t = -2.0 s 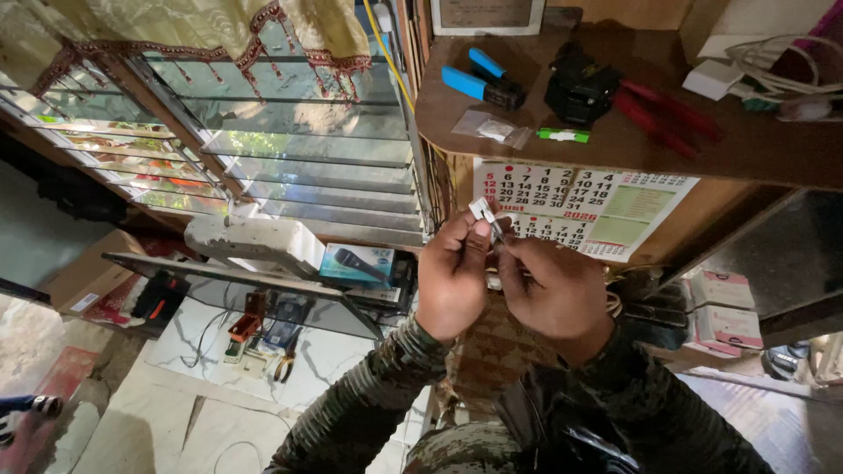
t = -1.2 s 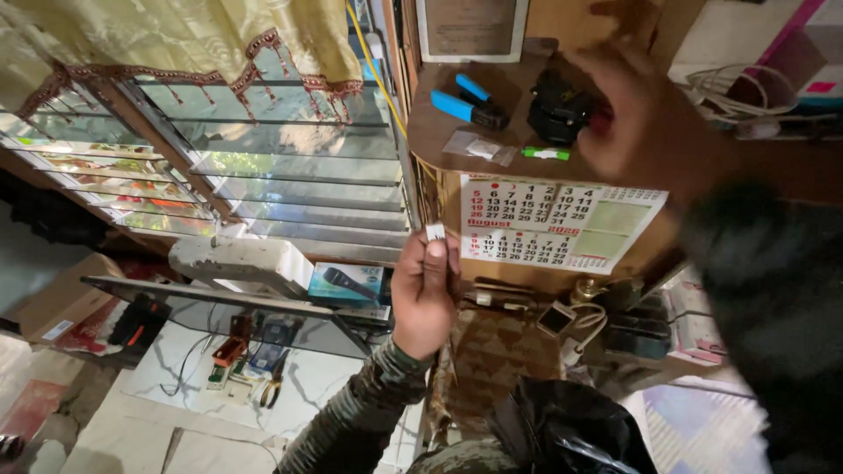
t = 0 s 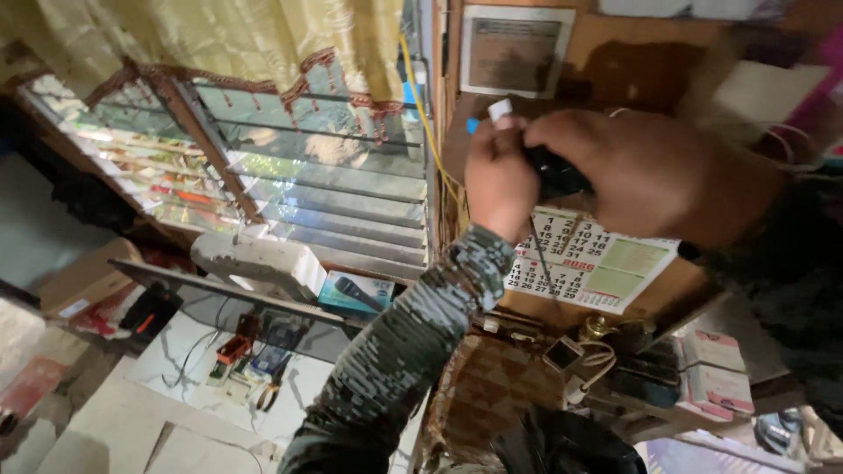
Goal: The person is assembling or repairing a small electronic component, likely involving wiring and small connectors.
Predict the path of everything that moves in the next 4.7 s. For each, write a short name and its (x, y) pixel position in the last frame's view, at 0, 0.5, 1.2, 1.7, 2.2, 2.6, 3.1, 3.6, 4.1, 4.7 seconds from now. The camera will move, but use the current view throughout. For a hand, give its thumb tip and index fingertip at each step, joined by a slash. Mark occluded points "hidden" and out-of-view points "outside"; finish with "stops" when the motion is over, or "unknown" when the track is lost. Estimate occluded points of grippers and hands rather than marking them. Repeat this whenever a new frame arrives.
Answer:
white fiber holder: (501, 113) (461, 136) (513, 120) (604, 133) (602, 131) (594, 132) (594, 136) (583, 139) (585, 151) (552, 145)
black fiber cleaver: (556, 169) (554, 160) (628, 125) (640, 118) (629, 113) (624, 115) (614, 118) (607, 123) (622, 127) (632, 123)
thin black fiber cable with white tip: (540, 257) (560, 264) hidden hidden hidden hidden hidden hidden hidden (491, 180)
left hand: (507, 120)/(519, 125) (468, 139)/(493, 145) (506, 127)/(512, 125) (588, 136)/(585, 127) (589, 132)/(591, 72) (580, 132)/(596, 64) (584, 134)/(584, 70) (570, 141)/(568, 93) (592, 152)/(593, 90) (577, 168)/(575, 158)
right hand: (563, 213)/(534, 137) (564, 204)/(565, 186) (643, 124)/(632, 119) (635, 167)/(640, 91) (629, 163)/(670, 73) (625, 161)/(660, 74) (617, 161)/(653, 83) (604, 158)/(625, 95) (603, 149)/(627, 111) (617, 148)/(631, 104)

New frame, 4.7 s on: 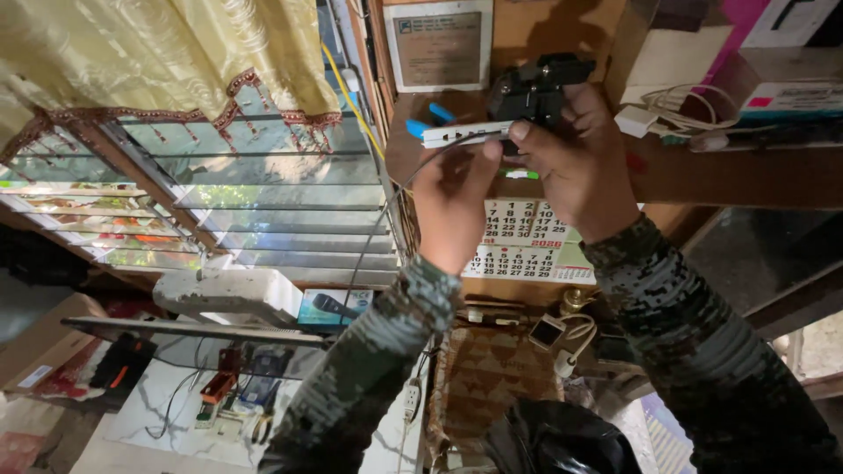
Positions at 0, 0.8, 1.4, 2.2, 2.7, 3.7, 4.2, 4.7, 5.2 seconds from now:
white fiber holder: (464, 133) (448, 135) (437, 134) (461, 98) (467, 102) (383, 141) (393, 263) (401, 257) (439, 270)
black fiber cleaver: (532, 99) (506, 121) (503, 128) (518, 89) (515, 90) (520, 101) (499, 120) (490, 124) (486, 137)
thin black fiber cable with white tip: (411, 178) (392, 162) (388, 165) (383, 155) (379, 168) (357, 253) (346, 298) (358, 302) (389, 299)
left hand: (491, 151)/(489, 142) (468, 141)/(470, 140) (466, 135)/(465, 130) (484, 94)/(488, 98) (485, 98)/(487, 104) (389, 143)/(395, 138) (398, 262)/(406, 260) (403, 257)/(416, 255) (425, 270)/(443, 254)
right hand: (523, 126)/(529, 80) (627, 55)/(551, 61) (514, 151)/(499, 89) (530, 134)/(534, 38) (595, 31)/(565, 27) (516, 100)/(503, 98) (487, 120)/(495, 89) (485, 118)/(497, 90) (438, 285)/(428, 253)

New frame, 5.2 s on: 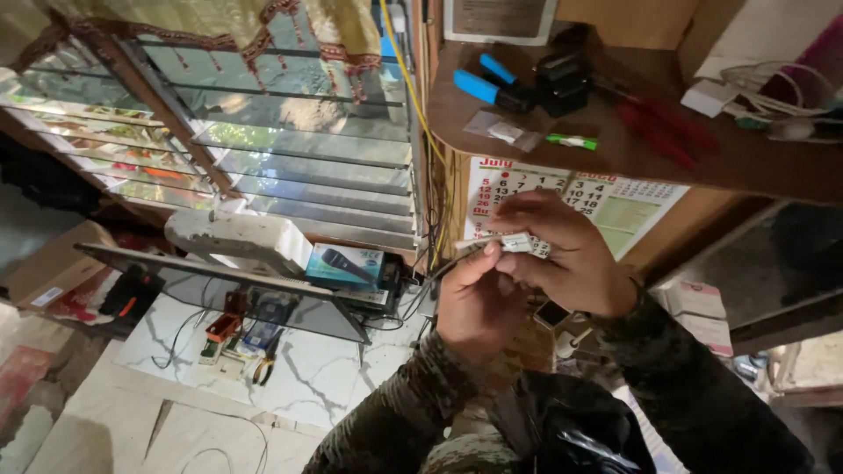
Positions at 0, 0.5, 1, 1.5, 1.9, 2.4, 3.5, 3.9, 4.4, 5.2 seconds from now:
white fiber holder: (503, 245) (542, 248) (593, 258) (643, 357) (679, 427) (686, 410) hidden hidden hidden hidden
thin black fiber cable with white tip: (443, 270) (480, 286) (506, 298) (527, 307) (646, 367) hidden (574, 308) (587, 321) (553, 273) (626, 297)
green and white fiber connector: (572, 141) (572, 141) (572, 141) (572, 141) (572, 141) (572, 141) (572, 141) (572, 141) (572, 141) (588, 129)
left hand: (487, 243)/(508, 227) (501, 321)/(525, 318) (493, 314)/(500, 314) (530, 322)/(528, 327) (621, 413)/(610, 371) (610, 420)/(602, 379) (582, 345)/(582, 328) (594, 357)/(587, 344) (568, 278)/(558, 228) (575, 127)/(584, 117)
right hand: (502, 263)/(495, 225) (551, 255)/(538, 240) (596, 261)/(584, 251) (679, 399)/(666, 401) (696, 415)/(687, 404) (672, 413)/(686, 397) (594, 401)/(580, 380) (608, 324)/(600, 303) (558, 305)/(545, 311) (633, 281)/(614, 288)

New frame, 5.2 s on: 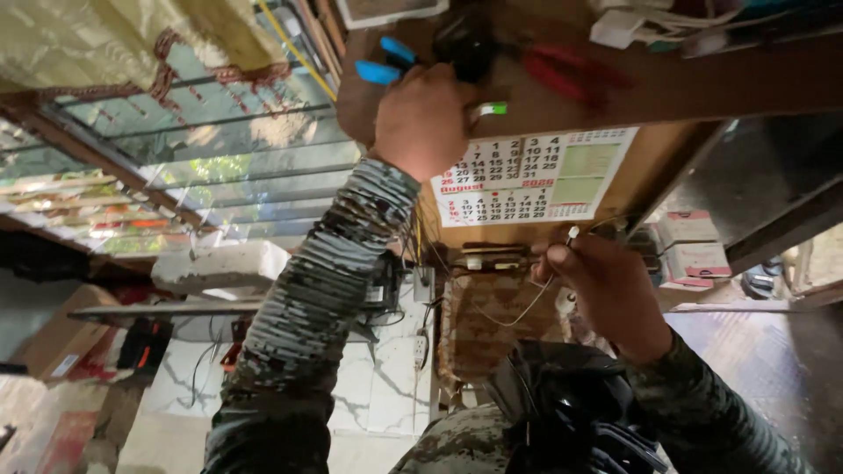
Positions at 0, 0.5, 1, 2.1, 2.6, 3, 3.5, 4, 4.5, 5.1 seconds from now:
thin black fiber cable with white tip: (553, 270) (525, 176) (474, 277) (428, 284) (417, 270) (399, 281) (389, 294) stops
green and white fiber connector: (487, 109) (481, 162) (399, 250) (386, 293) (347, 298) (346, 307) (343, 312) (352, 306) stops
left hand: (468, 112)/(475, 100) (446, 181)/(456, 165) (382, 261)/(385, 249) (376, 296)/(371, 275) (331, 302)/(327, 290) (330, 309)/(329, 296) (328, 316)/(325, 301) (333, 315)/(333, 302) (338, 317)/(336, 305) (338, 316)/(339, 307)
right hand: (555, 253)/(543, 262) (519, 185)/(509, 173) (461, 250)/(465, 259) (416, 287)/(414, 292) (418, 274)/(401, 272) (401, 288)/(396, 278) (402, 304)/(397, 286) stops

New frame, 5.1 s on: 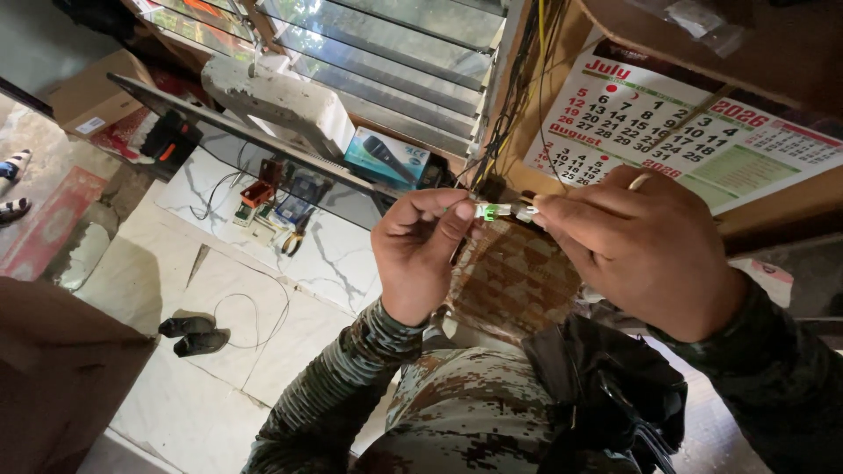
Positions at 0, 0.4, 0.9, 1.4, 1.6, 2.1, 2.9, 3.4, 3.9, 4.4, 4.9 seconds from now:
thin black fiber cable with white tip: (532, 211) (533, 213) (532, 214) (530, 218) (531, 219) (531, 224) (563, 230) (576, 223) (581, 223) (581, 223) (585, 230)
green and white fiber connector: (485, 209) (487, 211) (490, 213) (498, 217) (502, 218) (508, 223) (540, 226) (560, 223) (565, 222) stops
left hand: (462, 210)/(464, 199) (465, 214)/(464, 200) (468, 214)/(468, 203) (475, 215)/(475, 202) (479, 218)/(479, 204) (486, 221)/(487, 209) (520, 217)/(527, 203) (533, 224)/(561, 207) (540, 221)/(564, 205) stops
right hand: (548, 234)/(548, 209) (547, 235)/(548, 210) (547, 235)/(543, 211) (548, 241)/(542, 214) (547, 241)/(541, 214) (546, 246)/(548, 222) (561, 243)/(552, 228) (584, 238)/(578, 219) (585, 238)/(588, 229) (590, 237)/(588, 231) (596, 245)/(583, 231)

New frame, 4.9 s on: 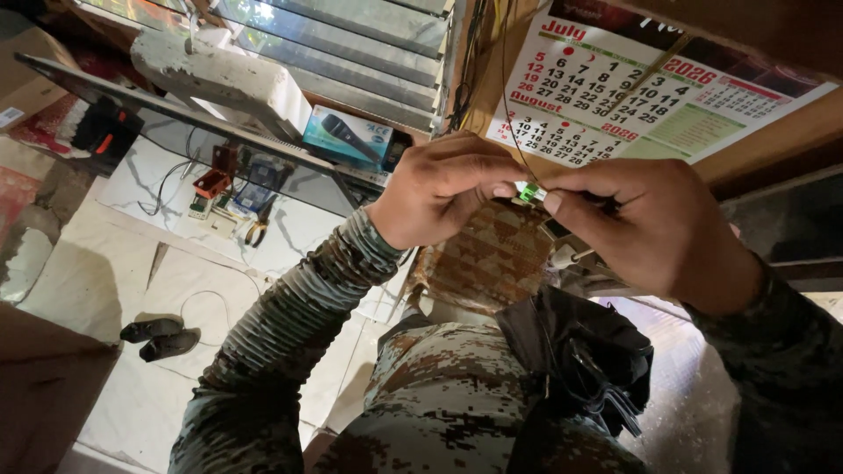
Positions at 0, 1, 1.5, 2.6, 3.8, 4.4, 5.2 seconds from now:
thin black fiber cable with white tip: (545, 194) (552, 187) (560, 191) (565, 202) (574, 206) stops
green and white fiber connector: (527, 191) (534, 188) (542, 192) (552, 200) (557, 201) stops
left hand: (505, 190)/(525, 172) (529, 187)/(530, 183) (537, 191)/(540, 186) (544, 195)/(545, 193) (549, 200)/(551, 194) stops
right hand: (557, 207)/(544, 194) (562, 199)/(562, 191) (572, 206)/(569, 190) (572, 216)/(575, 205) (582, 221)/(579, 204) (581, 213)/(582, 202) (580, 215)/(588, 207)

